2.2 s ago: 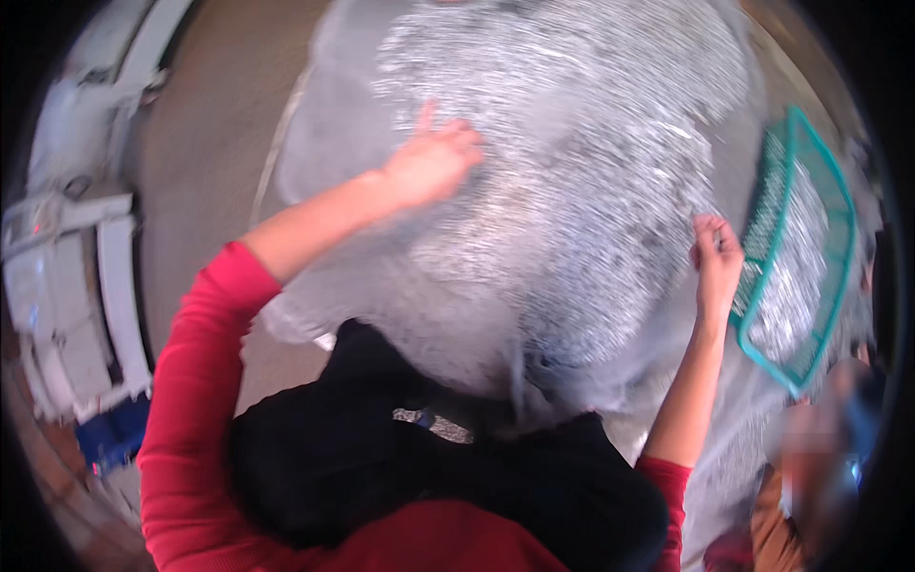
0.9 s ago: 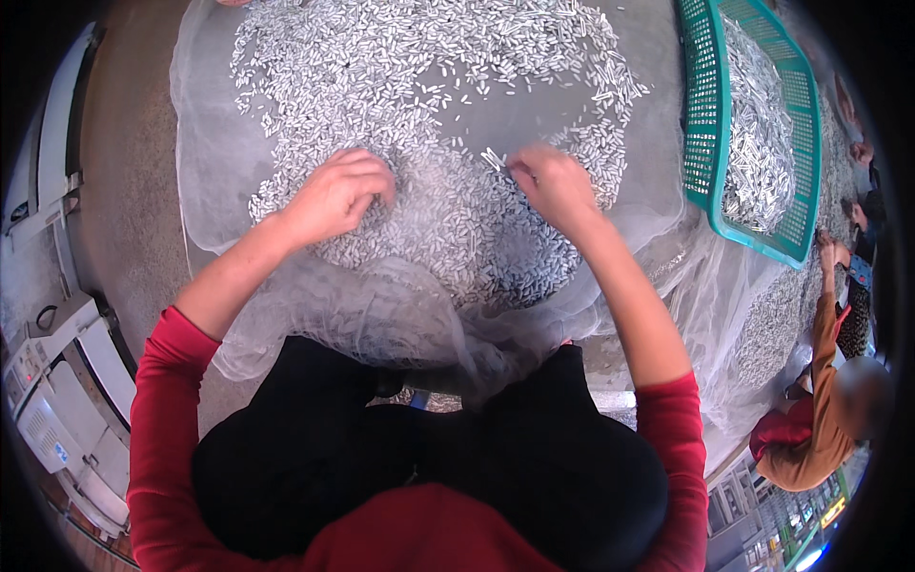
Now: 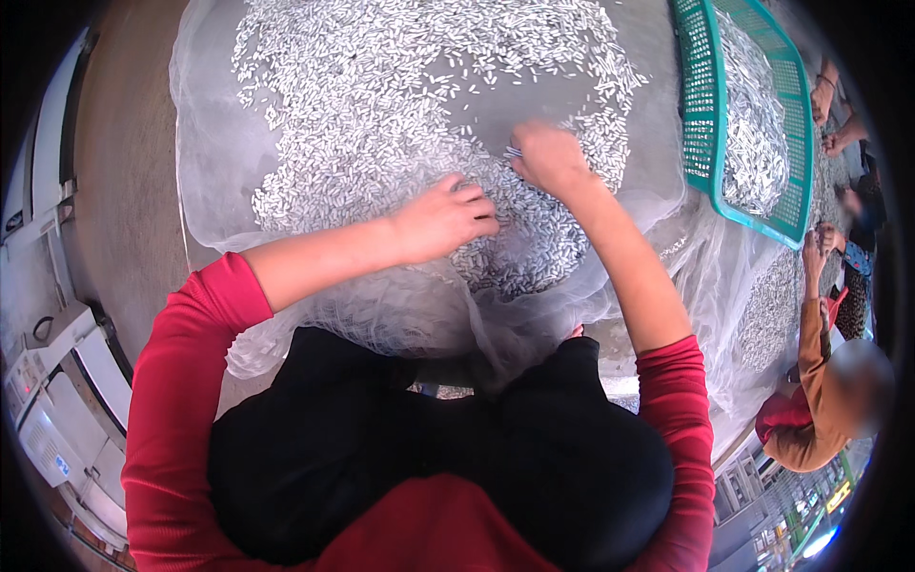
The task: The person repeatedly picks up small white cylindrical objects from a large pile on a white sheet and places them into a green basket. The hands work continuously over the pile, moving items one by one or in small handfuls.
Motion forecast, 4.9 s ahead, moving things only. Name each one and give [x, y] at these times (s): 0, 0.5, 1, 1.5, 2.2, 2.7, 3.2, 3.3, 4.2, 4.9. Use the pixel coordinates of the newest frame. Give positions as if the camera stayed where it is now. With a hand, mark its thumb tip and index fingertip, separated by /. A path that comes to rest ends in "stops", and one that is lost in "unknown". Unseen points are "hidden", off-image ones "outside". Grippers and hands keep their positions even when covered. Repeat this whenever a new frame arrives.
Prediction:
small bunch of long white sticks: [512, 152] [597, 139] [689, 135] [771, 142] hidden hidden hidden hidden hidden hidden
left hand: [470, 236]/[486, 228] [442, 183]/[440, 174] [442, 164]/[445, 152] [496, 89]/[505, 82] [445, 107]/[455, 95] [347, 155]/[356, 145] [300, 186]/[310, 177] [293, 192]/[302, 183] [270, 215]/[278, 206] [267, 225]/[275, 216]
right hand: [523, 156]/[522, 145] [526, 155]/[527, 142] [528, 141]/[526, 139] [767, 126]/[766, 125] [588, 89]/[574, 69] [560, 106]/[563, 98] [528, 116]/[530, 110] [521, 118]/[522, 113] [467, 141]/[460, 135] [443, 94]/[451, 82]

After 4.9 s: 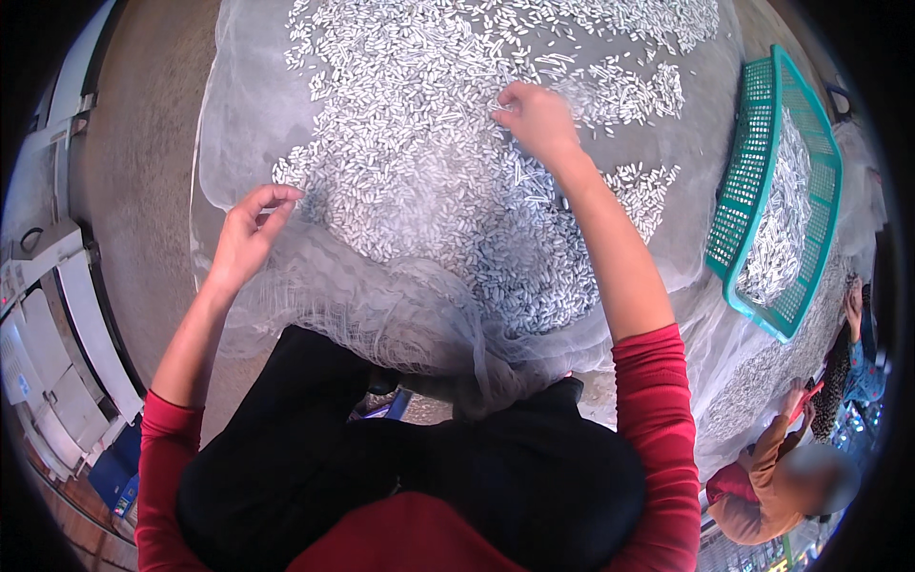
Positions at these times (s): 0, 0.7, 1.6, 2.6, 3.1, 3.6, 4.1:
left hand: [287, 204]/[297, 195] [286, 210]/[296, 201] [314, 196]/[325, 188] [310, 202]/[322, 193] [310, 192]/[320, 184] stops
right hand: [499, 113]/[510, 103] [502, 76]/[516, 73] [549, 187]/[552, 174] [519, 176]/[526, 177] [542, 175]/[545, 166] [558, 185]/[559, 168] [571, 165]/[575, 159]

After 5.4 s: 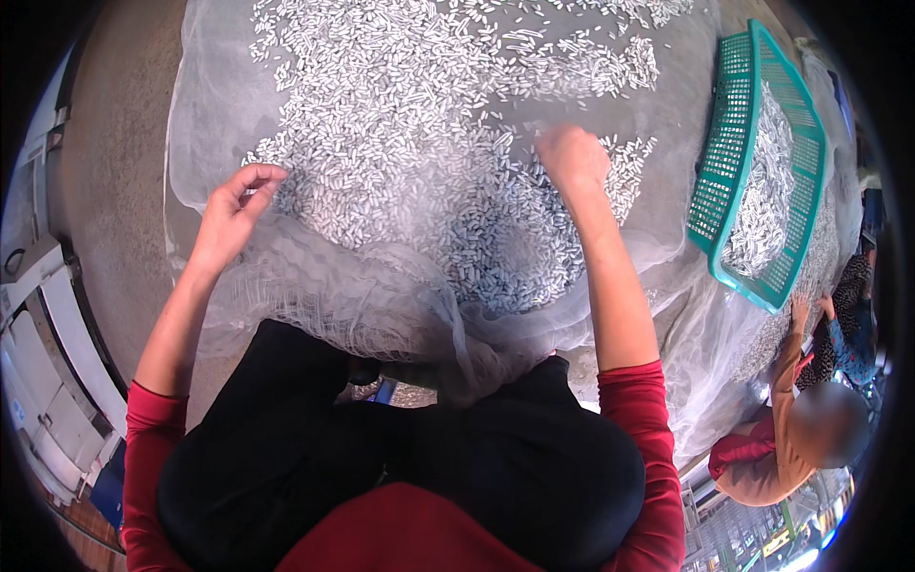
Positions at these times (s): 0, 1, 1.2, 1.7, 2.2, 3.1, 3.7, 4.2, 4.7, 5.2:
left hand: [271, 186]/[281, 179] [285, 182]/[296, 174] [297, 164]/[311, 155] [294, 186]/[305, 177] [353, 156]/[367, 150] [519, 65]/[528, 35] [423, 184]/[447, 144] [245, 314]/[246, 291] [207, 308]/[201, 283] [198, 291]/[196, 268]
right hand: [536, 144]/[553, 143] [520, 135]/[518, 129] [557, 136]/[550, 134] [532, 133]/[530, 126] [543, 125]/[530, 121] [704, 155]/[712, 133] [576, 72]/[573, 58] [606, 30]/[607, 27] [599, 50]/[602, 47] [607, 46]/[608, 45]

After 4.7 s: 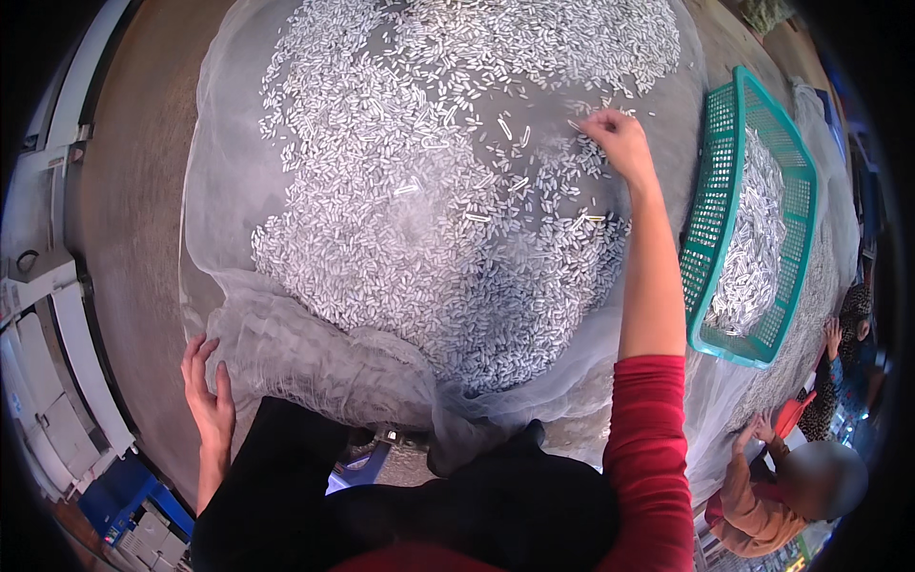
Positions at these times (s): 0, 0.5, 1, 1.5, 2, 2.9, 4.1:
left hand: [218, 367]/[213, 344] [210, 352]/[209, 331] [207, 343]/[206, 322] stops
right hand: [584, 126]/[588, 122] [592, 122]/[593, 120] [582, 122]/[583, 122] [527, 127]/[529, 127] [509, 130]/[513, 127] [544, 195]/[541, 190] [484, 222]/[487, 217]

